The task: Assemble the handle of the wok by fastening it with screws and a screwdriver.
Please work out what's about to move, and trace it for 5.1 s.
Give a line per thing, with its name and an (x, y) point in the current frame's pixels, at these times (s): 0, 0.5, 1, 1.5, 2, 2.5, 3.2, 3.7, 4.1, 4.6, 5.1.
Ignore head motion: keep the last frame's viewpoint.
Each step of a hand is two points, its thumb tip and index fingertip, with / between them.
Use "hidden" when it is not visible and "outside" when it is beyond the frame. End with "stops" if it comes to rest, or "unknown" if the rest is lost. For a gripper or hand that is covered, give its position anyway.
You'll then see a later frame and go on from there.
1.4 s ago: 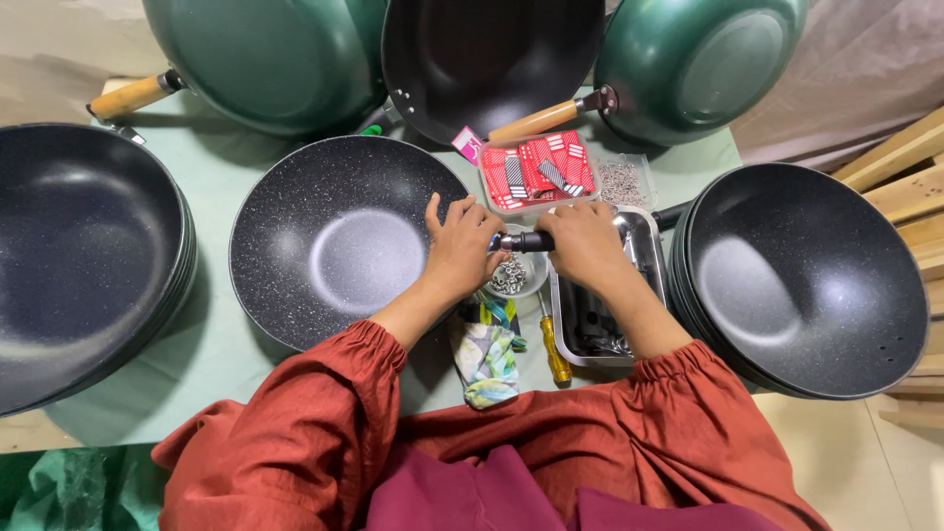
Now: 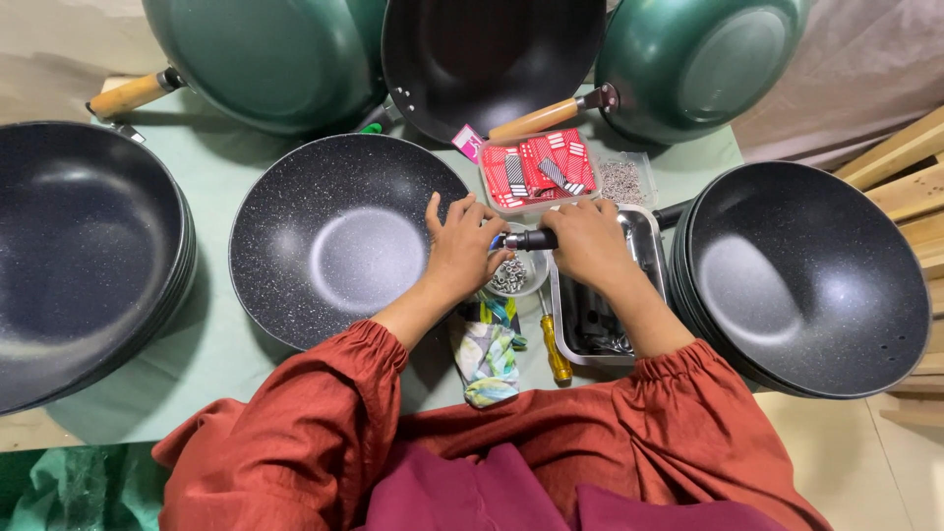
right hand: (560, 251)/(546, 228) (542, 256)/(534, 233) (565, 250)/(551, 226) (564, 251)/(551, 229) (555, 249)/(543, 230) (541, 255)/(532, 234) (561, 250)/(545, 230) (542, 256)/(533, 236) (562, 249)/(548, 231) (564, 250)/(547, 231) (560, 256)/(546, 233)

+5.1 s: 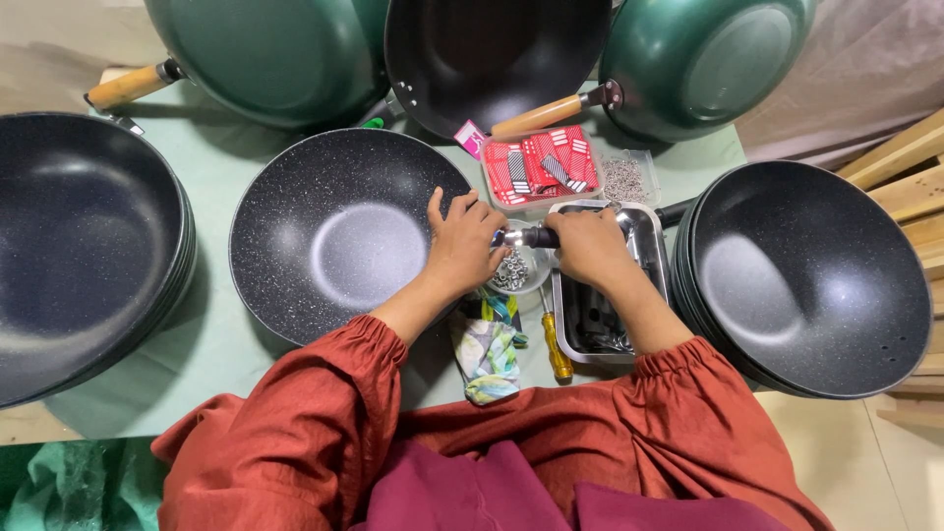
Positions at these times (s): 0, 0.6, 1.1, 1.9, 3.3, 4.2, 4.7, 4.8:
right hand: (563, 253)/(549, 229) (550, 250)/(539, 232) (543, 255)/(536, 233) (544, 253)/(533, 233) (560, 250)/(548, 229) (572, 254)/(557, 231) (565, 249)/(552, 229) (563, 249)/(550, 227)

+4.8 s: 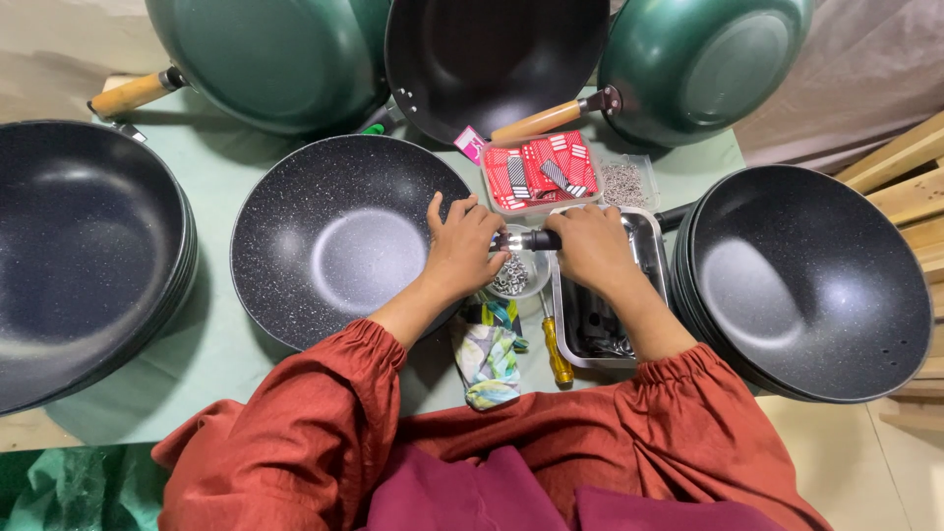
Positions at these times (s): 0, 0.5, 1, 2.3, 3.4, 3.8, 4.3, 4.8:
right hand: (562, 252)/(549, 230) (551, 256)/(539, 234) (554, 254)/(543, 235) (543, 260)/(535, 238) (546, 256)/(536, 240) (561, 253)/(548, 234) (546, 257)/(537, 237) (557, 255)/(545, 236)

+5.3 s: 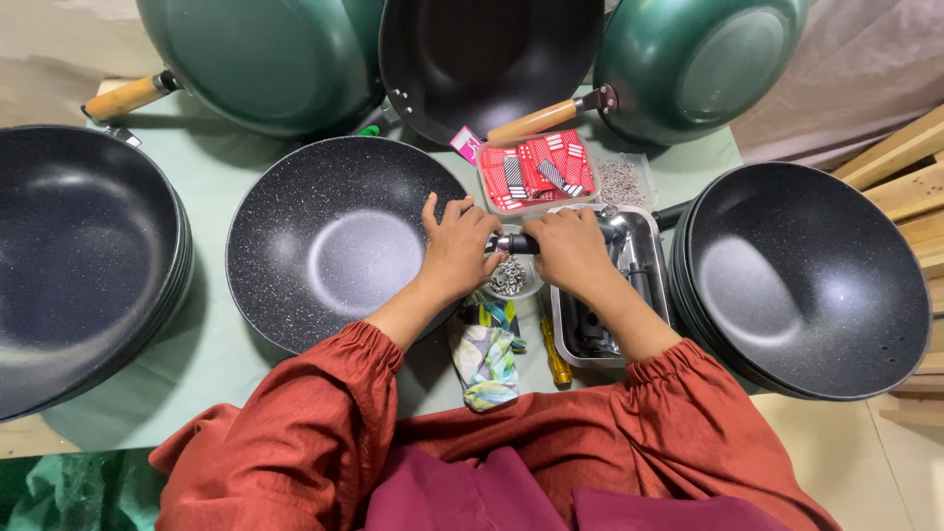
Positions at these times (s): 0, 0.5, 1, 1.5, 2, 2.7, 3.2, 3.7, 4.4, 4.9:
left hand: (501, 256)/(495, 235) (501, 257)/(495, 236) (500, 257)/(495, 234) (503, 257)/(497, 236) (503, 255)/(502, 232) (496, 252)/(498, 232) (503, 254)/(503, 232) (500, 255)/(501, 232) (582, 303)/(593, 290) (613, 327)/(608, 298)
right hand: (542, 257)/(531, 237) (555, 253)/(542, 235) (545, 257)/(532, 238) (547, 254)/(538, 237) (535, 258)/(526, 225) (558, 255)/(551, 231) (557, 241)/(555, 220) (625, 280)/(618, 267) (609, 316)/(611, 304) (604, 303)/(613, 305)

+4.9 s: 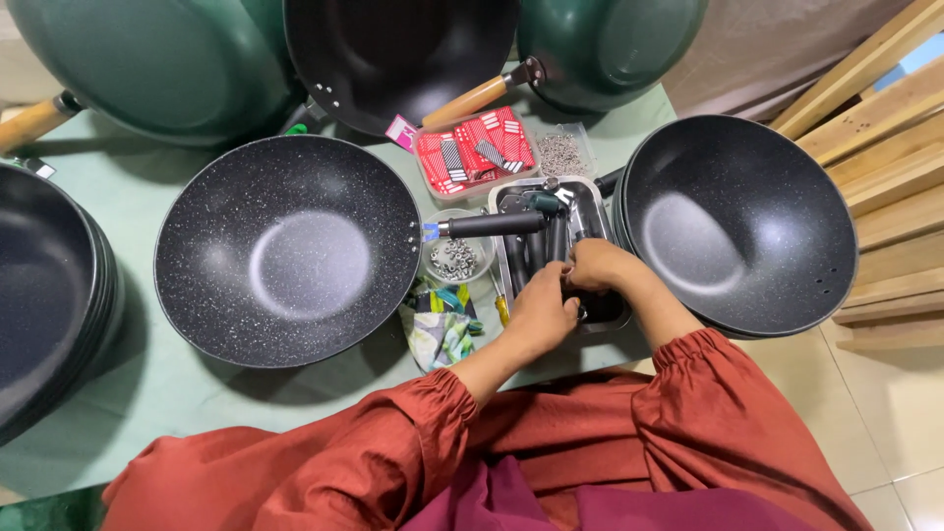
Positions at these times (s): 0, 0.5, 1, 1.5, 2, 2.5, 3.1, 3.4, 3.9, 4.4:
dark green handle end cap: hidden (586, 274) (507, 222) (427, 218) (443, 234) (313, 161) (307, 203) (339, 227) (415, 281) (333, 223)
long metal screw rod: hidden hidden (498, 185) (375, 174) (443, 237) (401, 205) (398, 207) (414, 207) (451, 233) (404, 211)
left hand: (575, 301)/(568, 273) (600, 286)/(581, 240) (525, 244)/(519, 194) (446, 226)/(425, 193) (472, 251)/(442, 196) (328, 167)/(271, 128) (321, 214)/(317, 165) (348, 233)/(343, 195) (414, 276)/(421, 253) (343, 233)/(331, 193)
right hand: (566, 278)/(576, 279) (577, 254)/(591, 259) (514, 226)/(505, 210) (450, 245)/(455, 219) (451, 242)/(451, 236) (450, 244)/(449, 234) (461, 243)/(458, 235) (482, 212)/(484, 202) (487, 204)/(488, 184) (477, 226)/(470, 216)

